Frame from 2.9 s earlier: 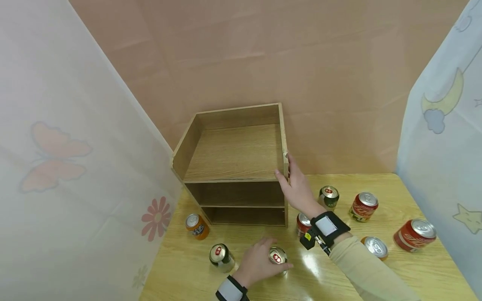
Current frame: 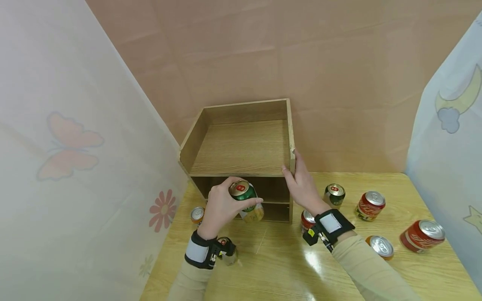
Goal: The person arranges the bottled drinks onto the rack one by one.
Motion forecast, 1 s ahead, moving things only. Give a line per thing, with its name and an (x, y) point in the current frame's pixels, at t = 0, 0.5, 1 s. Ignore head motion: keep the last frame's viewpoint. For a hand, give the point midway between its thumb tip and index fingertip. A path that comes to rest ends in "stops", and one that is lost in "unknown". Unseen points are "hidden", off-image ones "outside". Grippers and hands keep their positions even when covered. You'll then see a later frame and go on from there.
green and gold beer can: (246, 199) (232, 188) (218, 168)
left hand: (255, 192) (238, 179) (224, 161)

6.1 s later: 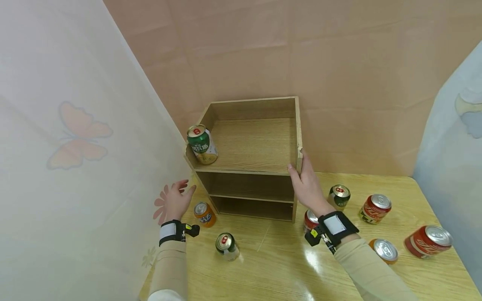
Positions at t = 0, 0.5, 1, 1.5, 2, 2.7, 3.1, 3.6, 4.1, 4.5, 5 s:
orange Fanta can: (205, 215) (205, 215) (205, 215) (204, 214) (204, 214) (203, 213) (204, 212) (206, 209) (209, 203) (211, 198) (213, 188)
left hand: (192, 184) (199, 198) (207, 205) (209, 211) (209, 212) (206, 213) (207, 211) (209, 208) (213, 201) (214, 196) (217, 188)

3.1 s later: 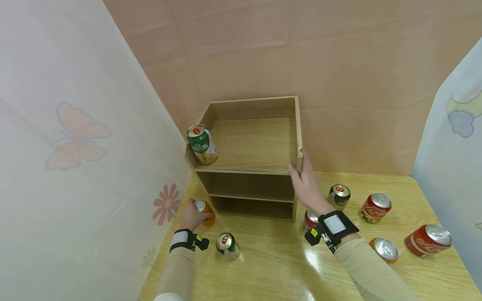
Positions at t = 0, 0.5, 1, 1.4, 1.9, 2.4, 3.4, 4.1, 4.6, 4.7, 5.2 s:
orange Fanta can: (204, 212) (206, 209) (209, 203) (211, 198) (213, 188) (215, 185) (218, 180) stops
left hand: (207, 211) (209, 208) (213, 201) (214, 196) (217, 188) (218, 184) (223, 179) (221, 174) stops

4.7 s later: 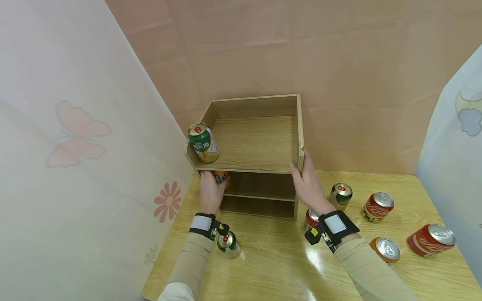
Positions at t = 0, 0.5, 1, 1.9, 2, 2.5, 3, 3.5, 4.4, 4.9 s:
green and gold beer can: (229, 244) (229, 244) (229, 244) (229, 244) (229, 244) (229, 244) (229, 244) (231, 244) (231, 243) (234, 232)
left hand: (223, 170) (223, 171) (221, 175) (224, 195) (226, 200) (233, 224) (237, 239) (238, 248) (236, 246) (238, 234)

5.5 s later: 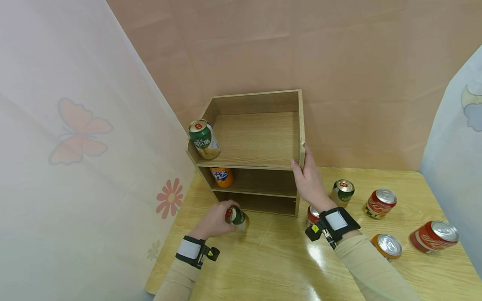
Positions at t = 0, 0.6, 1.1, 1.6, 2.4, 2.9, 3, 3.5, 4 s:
green and gold beer can: (237, 218) (240, 218) (241, 219) (241, 214) (236, 200) (231, 190) (229, 187) (225, 172) (224, 155)
left hand: (241, 220) (243, 222) (247, 226) (248, 220) (241, 204) (233, 193) (232, 191) (229, 177) (230, 161)

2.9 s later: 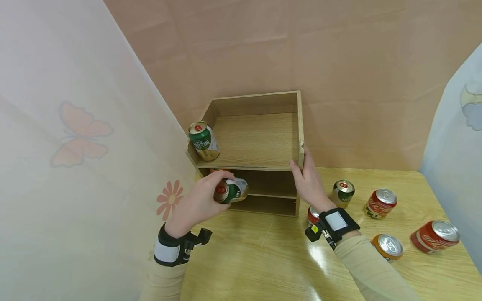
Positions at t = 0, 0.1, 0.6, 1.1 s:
green and gold beer can: (231, 191) (229, 188) (224, 173) (224, 156)
left hand: (233, 193) (232, 192) (228, 178) (230, 162)

